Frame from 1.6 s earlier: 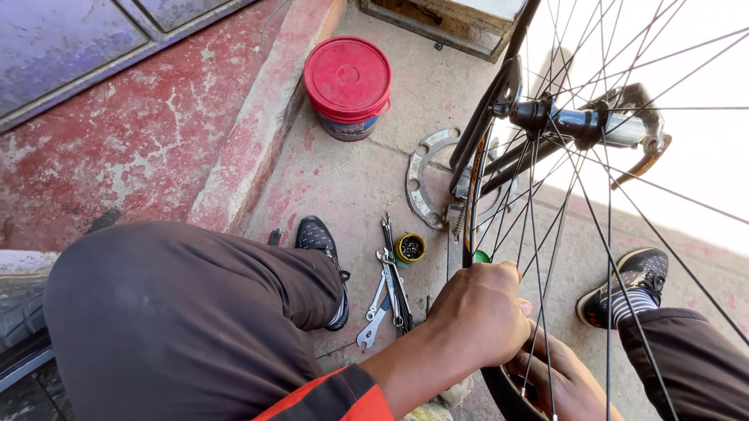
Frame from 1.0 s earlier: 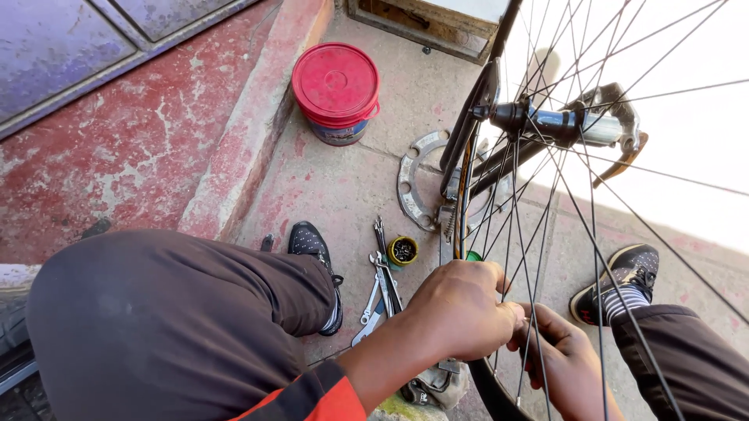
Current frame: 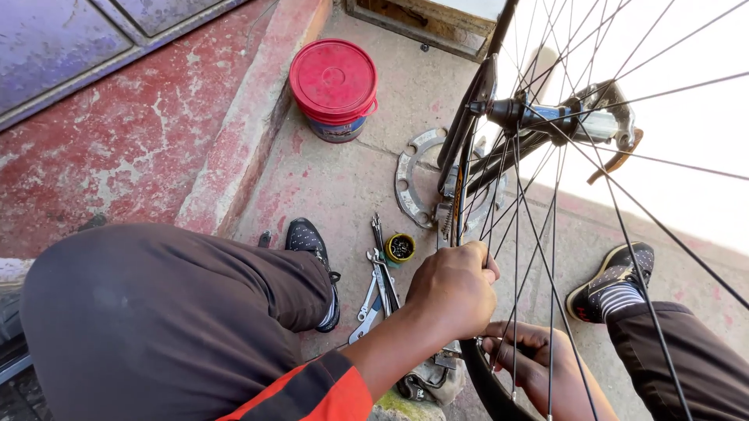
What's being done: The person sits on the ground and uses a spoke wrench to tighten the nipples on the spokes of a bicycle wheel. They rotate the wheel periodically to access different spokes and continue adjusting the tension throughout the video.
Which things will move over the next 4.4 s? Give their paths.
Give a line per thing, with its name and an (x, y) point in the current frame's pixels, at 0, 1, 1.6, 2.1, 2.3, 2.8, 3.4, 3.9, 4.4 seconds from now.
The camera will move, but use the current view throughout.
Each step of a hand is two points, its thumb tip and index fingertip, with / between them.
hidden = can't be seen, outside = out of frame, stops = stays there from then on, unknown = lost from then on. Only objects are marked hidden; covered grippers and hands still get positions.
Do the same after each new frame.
small metal spoke wrench: (483, 341) (487, 342) (492, 344) (505, 327) (503, 331) hidden hidden hidden hidden
left hand: (484, 279)/(484, 286) (485, 273)/(487, 288) (480, 282)/(489, 290) (495, 278)/(483, 265) (497, 280)/(486, 265) (499, 282)/(492, 276) (505, 287)/(497, 279) (506, 286)/(495, 267) (501, 281)/(496, 262)
right hand: (493, 351)/(477, 341) (501, 354)/(485, 346) (496, 356)/(487, 340) (512, 330)/(503, 323) (501, 338)/(489, 323) (497, 344)/(489, 343) (503, 347)/(495, 349) (497, 342)/(491, 348) (487, 346)/(477, 334)

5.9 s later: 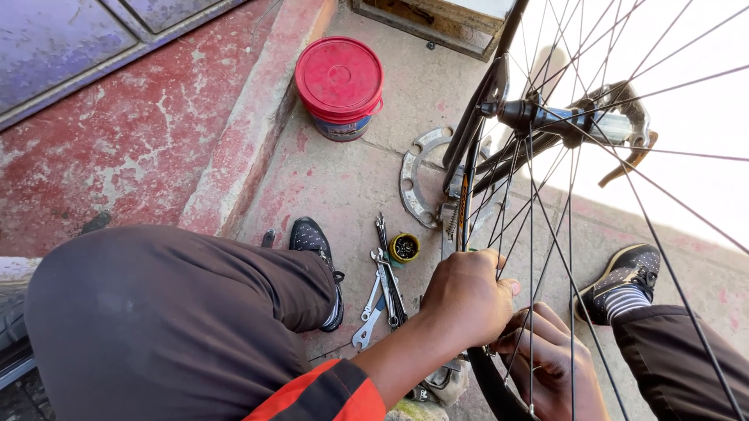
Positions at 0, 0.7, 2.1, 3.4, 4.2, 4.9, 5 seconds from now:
small metal spoke wrench: hidden (535, 315) (519, 314) (513, 321) hidden hidden hidden
left hand: (509, 284)/(495, 265) (508, 275)/(496, 271) (485, 244)/(479, 229) (505, 266)/(498, 264) stops
right hand: (498, 350)/(494, 358) (523, 321)/(520, 315) (527, 314)/(507, 310) (510, 322)/(501, 324) (498, 339)/(496, 347) stops

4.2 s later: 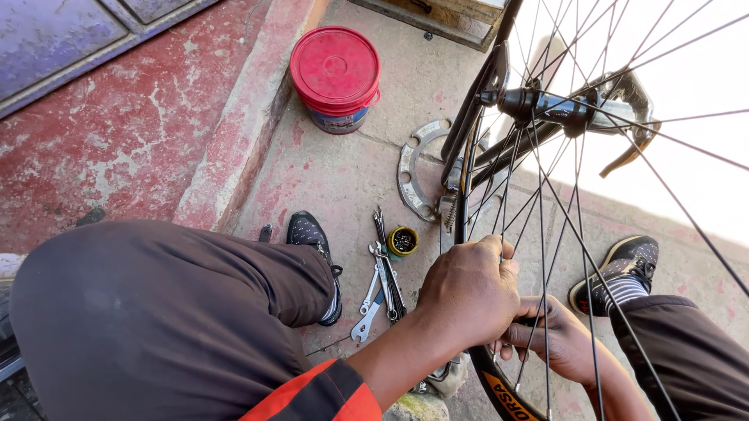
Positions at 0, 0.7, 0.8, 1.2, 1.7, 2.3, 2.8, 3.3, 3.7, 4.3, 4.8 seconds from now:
left hand: (507, 264)/(503, 259) (508, 266)/(503, 257) (507, 264)/(504, 260) (507, 265)/(503, 261) (506, 260)/(506, 259) (506, 265)/(508, 257) (497, 225)/(484, 229) (501, 268)/(499, 266) (508, 273)/(506, 265) (507, 274)/(507, 267) (513, 273)/(514, 267)
right hand: (497, 334)/(495, 342) (499, 336)/(495, 339) (499, 335)/(496, 338) (498, 333)/(495, 340) (499, 332)/(490, 340) (505, 348)/(499, 344) (511, 324)/(501, 318) (508, 312)/(492, 312) (500, 330)/(492, 333) (498, 330)/(496, 337) (503, 331)/(497, 338)

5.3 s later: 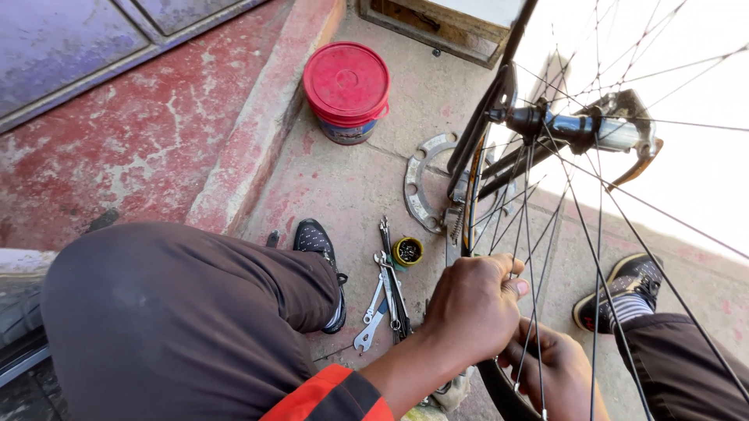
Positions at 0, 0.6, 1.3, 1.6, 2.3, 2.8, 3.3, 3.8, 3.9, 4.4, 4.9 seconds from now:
left hand: (516, 283)/(516, 271) (494, 249)/(500, 256) (488, 264)/(501, 276) (487, 265)/(501, 277) (488, 268)/(506, 282) (497, 264)/(502, 277) (508, 279)/(512, 291) stops
right hand: (508, 346)/(498, 352) (518, 316)/(507, 307) (520, 311)/(509, 303) (527, 312)/(514, 303) (522, 302)/(512, 297) (512, 308)/(501, 303) (495, 344)/(485, 341) (496, 341)/(491, 346) stops

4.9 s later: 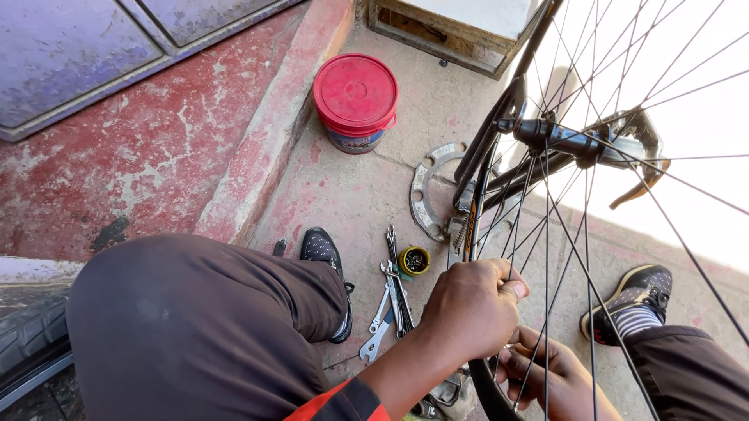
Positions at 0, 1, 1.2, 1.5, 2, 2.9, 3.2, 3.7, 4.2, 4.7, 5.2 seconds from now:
small metal spoke wrench: hidden hidden (508, 345) (522, 327) (519, 333) hidden hidden hidden hidden hidden hidden
left hand: (513, 285)/(516, 301) (512, 282)/(514, 297) (515, 284)/(517, 301) (523, 278)/(502, 271) (511, 283)/(505, 291) (525, 296)/(519, 300) (526, 299)/(520, 293) (527, 296)/(520, 323) (527, 295)/(525, 314) stops
right hand: (504, 350)/(496, 357) (504, 353)/(490, 357) (522, 342)/(505, 338) (533, 327)/(513, 316) (526, 325)/(511, 322) (509, 356)/(502, 352) (506, 356)/(499, 356) (505, 362)/(496, 348) (503, 352)/(500, 361) (505, 361)/(501, 370) (506, 373)/(504, 372)

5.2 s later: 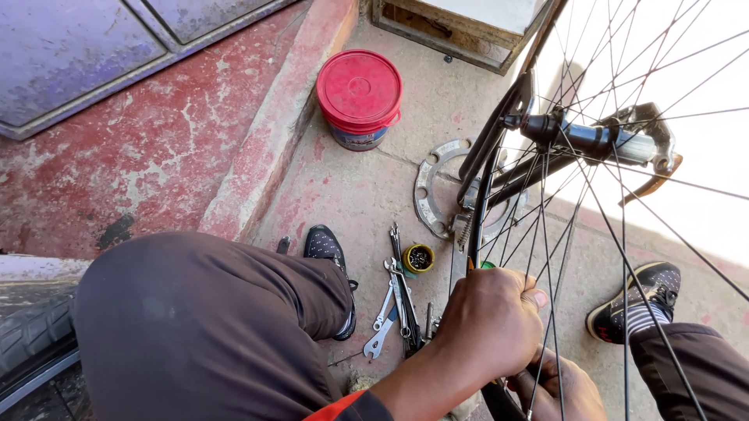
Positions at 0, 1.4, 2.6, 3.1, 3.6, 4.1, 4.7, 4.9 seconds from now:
left hand: (533, 296)/(529, 314) (536, 295)/(529, 305) (496, 264)/(492, 255) (496, 261)/(506, 263) (488, 258)/(499, 255) (512, 274)/(517, 274) (548, 230)/(553, 282) (558, 235)/(567, 280)
right hand: (510, 373)/(508, 371) (530, 344)/(517, 334) (525, 335)/(508, 330) (521, 333)/(510, 335) (526, 335)/(510, 332) (523, 335)/(509, 333) (523, 338)/(512, 342) (523, 341)/(510, 341)

